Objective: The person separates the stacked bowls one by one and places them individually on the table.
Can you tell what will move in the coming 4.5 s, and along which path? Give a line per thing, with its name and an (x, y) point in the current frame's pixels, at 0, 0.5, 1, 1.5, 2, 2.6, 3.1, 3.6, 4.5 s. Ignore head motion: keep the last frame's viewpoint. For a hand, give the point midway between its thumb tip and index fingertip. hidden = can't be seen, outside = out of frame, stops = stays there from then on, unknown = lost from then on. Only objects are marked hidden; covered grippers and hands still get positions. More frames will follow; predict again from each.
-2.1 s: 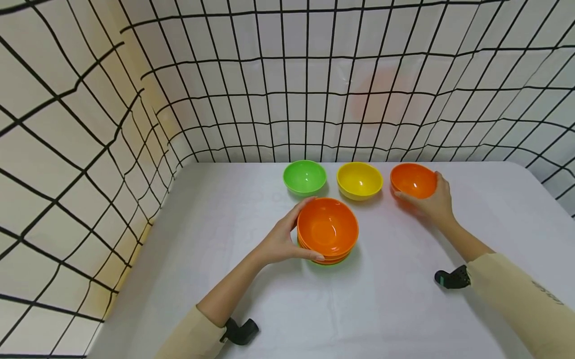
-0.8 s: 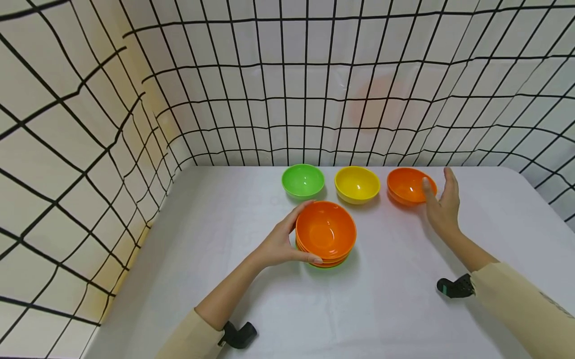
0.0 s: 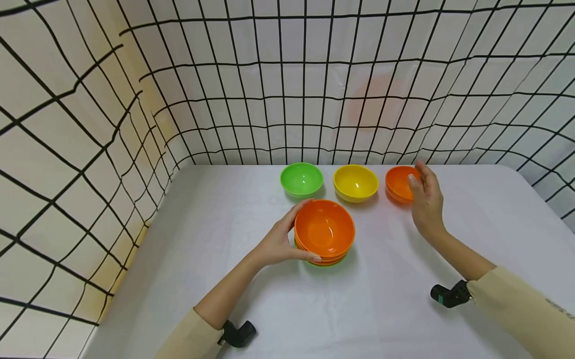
right hand: (417, 170) (386, 179) (369, 188) (345, 206) (338, 212) (331, 228) stops

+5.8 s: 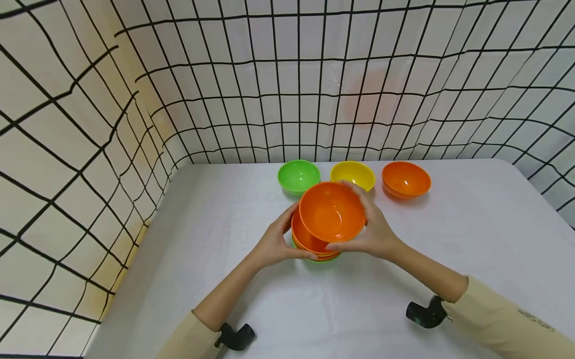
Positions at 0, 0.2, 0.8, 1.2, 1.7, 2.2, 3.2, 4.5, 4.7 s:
orange plastic bowl: (332, 212) (336, 211) (368, 205) (392, 204) (411, 205) (417, 205) (471, 184) stops
right hand: (339, 213) (343, 211) (375, 204) (398, 204) (417, 205) (425, 205) (480, 180) (485, 175) (483, 177)

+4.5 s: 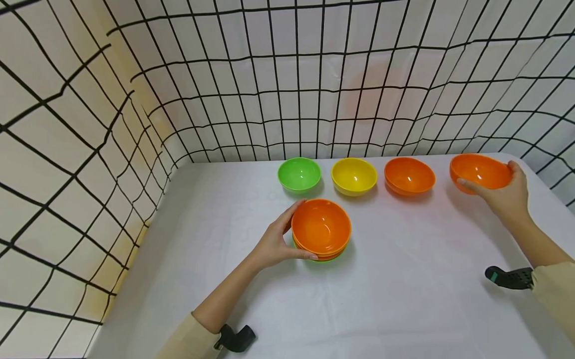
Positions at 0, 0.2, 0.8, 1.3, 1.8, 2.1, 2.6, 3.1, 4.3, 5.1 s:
orange plastic bowl: (481, 175) (477, 176) (471, 179) stops
right hand: (492, 171) (489, 172) (483, 174) (480, 179) (480, 176) (485, 170) (487, 154) (437, 158) (344, 202) (329, 216)

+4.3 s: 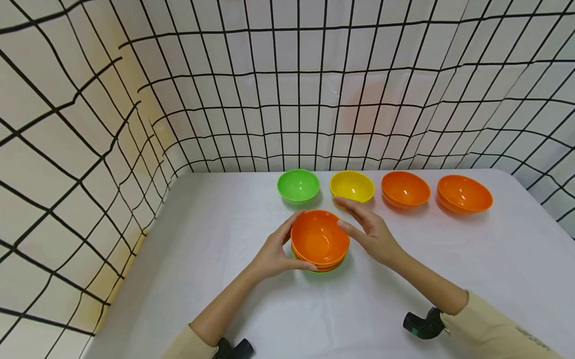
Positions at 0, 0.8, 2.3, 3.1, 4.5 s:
orange plastic bowl: (320, 237) (320, 237) (320, 237) (320, 238) (333, 221)
right hand: (342, 211) (328, 226) (328, 236) (328, 236) (342, 222)

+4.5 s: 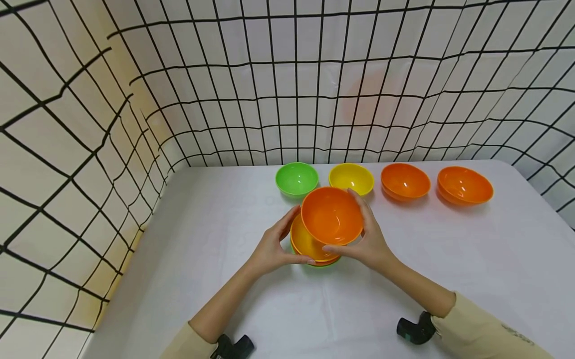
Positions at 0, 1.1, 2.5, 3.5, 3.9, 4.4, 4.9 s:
orange plastic bowl: (332, 216) (364, 211) (370, 225) (368, 229) stops
right hand: (341, 217) (373, 212) (378, 223) (377, 227) (378, 226) (377, 228) (379, 221)

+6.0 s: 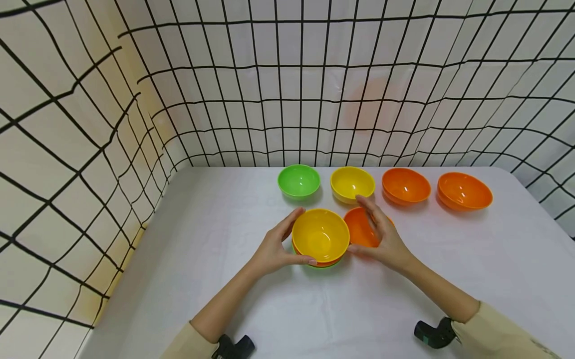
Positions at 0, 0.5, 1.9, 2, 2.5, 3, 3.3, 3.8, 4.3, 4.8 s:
yellow plastic bowl: (321, 235) (321, 235) (320, 235) (320, 235) (320, 235) (321, 232) (322, 229) (328, 227) (356, 221) (414, 224)
right hand: (357, 220) (342, 218) (326, 234) unknown

